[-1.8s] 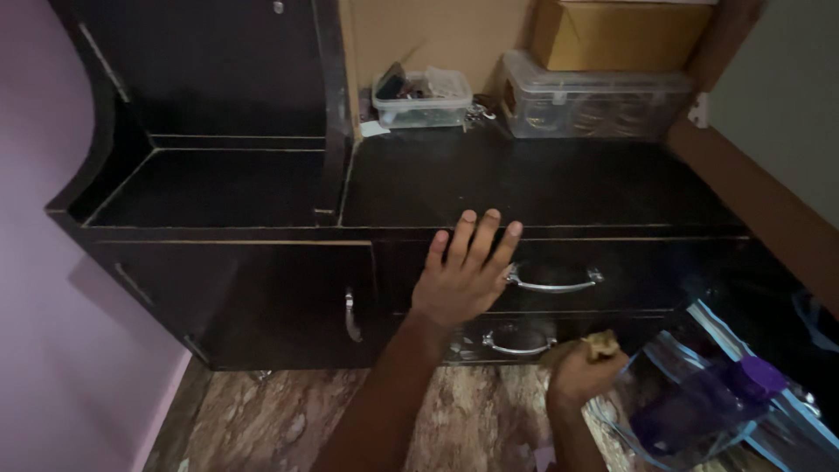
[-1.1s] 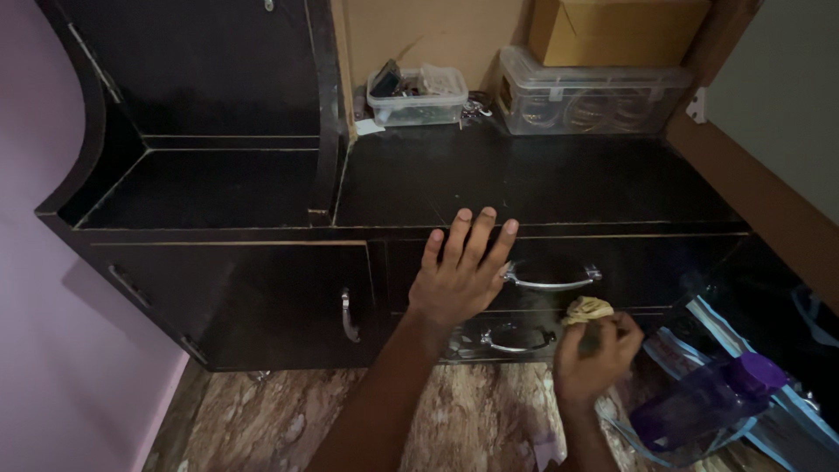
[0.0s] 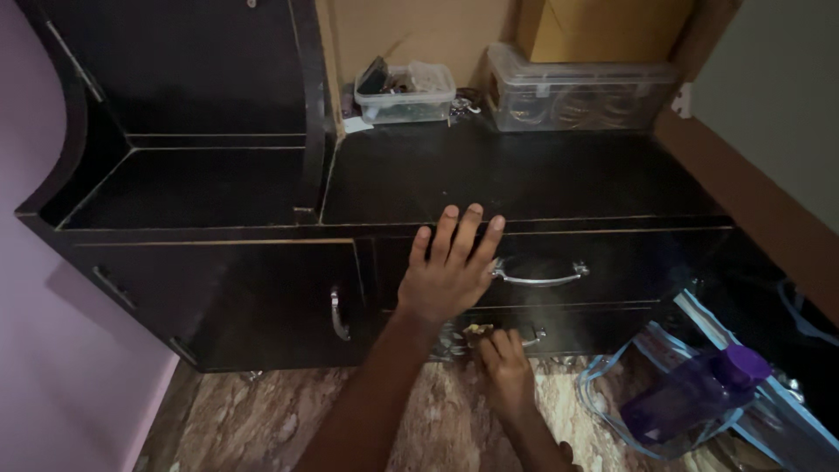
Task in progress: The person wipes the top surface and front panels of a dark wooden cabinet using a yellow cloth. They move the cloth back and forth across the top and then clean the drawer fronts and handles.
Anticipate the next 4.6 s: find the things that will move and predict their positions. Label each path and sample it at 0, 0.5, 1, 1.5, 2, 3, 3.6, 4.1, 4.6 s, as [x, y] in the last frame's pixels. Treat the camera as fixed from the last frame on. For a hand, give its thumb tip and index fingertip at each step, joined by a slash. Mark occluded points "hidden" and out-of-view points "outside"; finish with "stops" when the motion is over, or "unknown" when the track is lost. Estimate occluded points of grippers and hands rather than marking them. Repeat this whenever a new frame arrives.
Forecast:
yellow cloth: [478, 330] [528, 304] [613, 310] [522, 305] [530, 305] [531, 318] [506, 327] [491, 323] [482, 315]
right hand: [481, 359]/[476, 336] [528, 318]/[523, 304] [609, 311]/[605, 310] [518, 321]/[517, 308] [525, 317]/[530, 320] [523, 330]/[526, 323] [502, 339]/[506, 329] [487, 342]/[490, 327] [478, 340]/[478, 323]

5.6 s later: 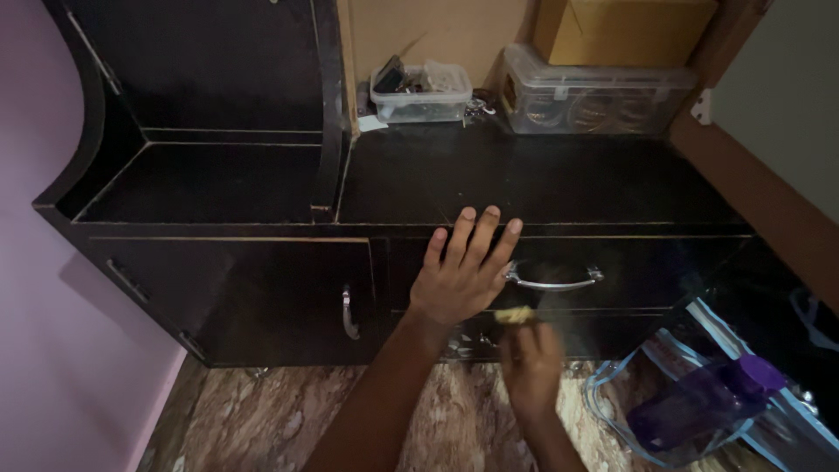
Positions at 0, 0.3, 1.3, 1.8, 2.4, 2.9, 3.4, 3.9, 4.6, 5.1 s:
yellow cloth: [514, 316] [508, 316] [511, 318] [580, 300] [547, 310] [513, 304] [489, 300] [472, 298] [475, 295] [453, 298]
left hand: [500, 260]/[512, 223] [503, 262]/[513, 224] [515, 285]/[528, 251] [499, 299]/[540, 280] [495, 310]/[538, 287] [352, 351]/[399, 299] [384, 359]/[397, 307] [400, 364]/[398, 311] [407, 369]/[403, 314] [412, 375]/[414, 328]
right hand: [507, 339]/[510, 327] [505, 336]/[509, 327] [505, 340]/[508, 329] [565, 321]/[573, 308] [541, 323]/[550, 313] [504, 324]/[509, 309] [485, 314]/[487, 300] [474, 312]/[473, 301] [470, 306]/[470, 299] [451, 318]/[447, 307]

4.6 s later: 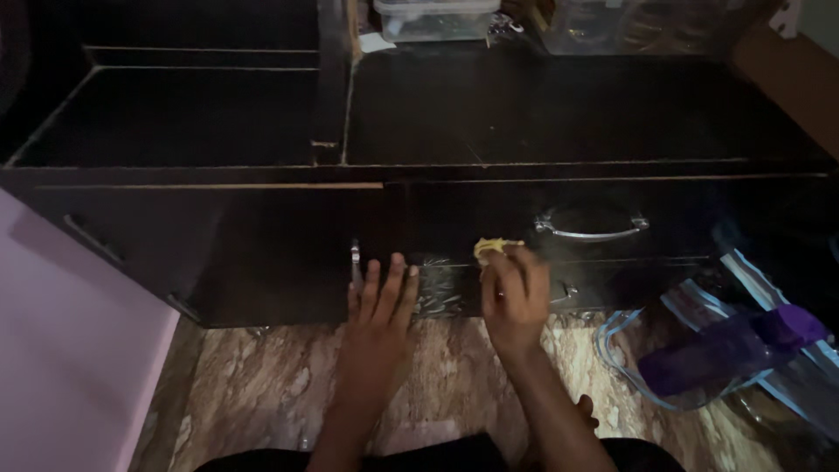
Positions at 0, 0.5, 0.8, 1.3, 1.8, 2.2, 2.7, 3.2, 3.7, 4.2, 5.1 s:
yellow cloth: [494, 249] [471, 253] [435, 293] [441, 287] [458, 276] [437, 295] [444, 291] [431, 294] [454, 290] [457, 291] [432, 297]
left hand: [418, 328]/[414, 270] [423, 333]/[425, 284] [418, 333]/[427, 287] [416, 333]/[421, 293] [414, 332]/[420, 296] [414, 331]/[419, 296] [412, 334]/[416, 296] [407, 333]/[417, 299] stops
right hand: [488, 260]/[490, 254] [468, 275]/[465, 263] [437, 312]/[436, 297] [447, 304]/[439, 290] [453, 287]/[453, 278] [446, 306]/[439, 296] [447, 302]/[442, 297] [445, 309]/[434, 297] [462, 305]/[458, 296] [457, 305]/[452, 299] [446, 320]/[432, 302]

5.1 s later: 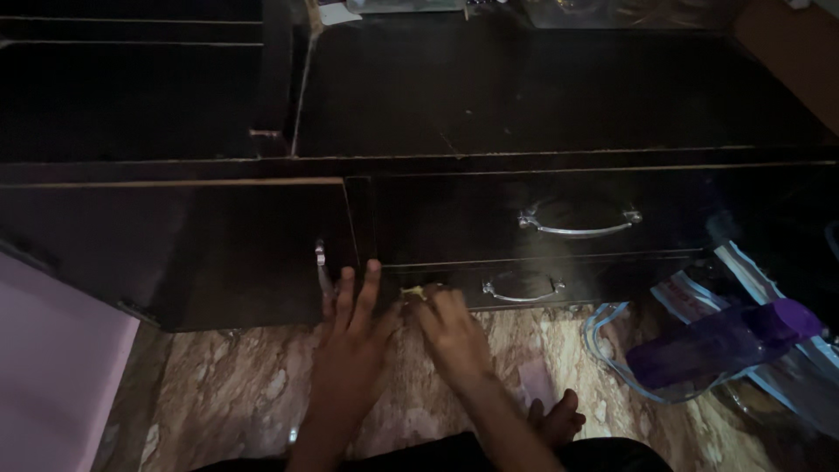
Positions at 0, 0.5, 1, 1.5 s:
yellow cloth: [416, 292] [570, 257] [483, 265] [423, 273]
right hand: [431, 316]/[416, 298] [563, 262]/[571, 251] [481, 272]/[480, 266] [462, 286]/[462, 269]

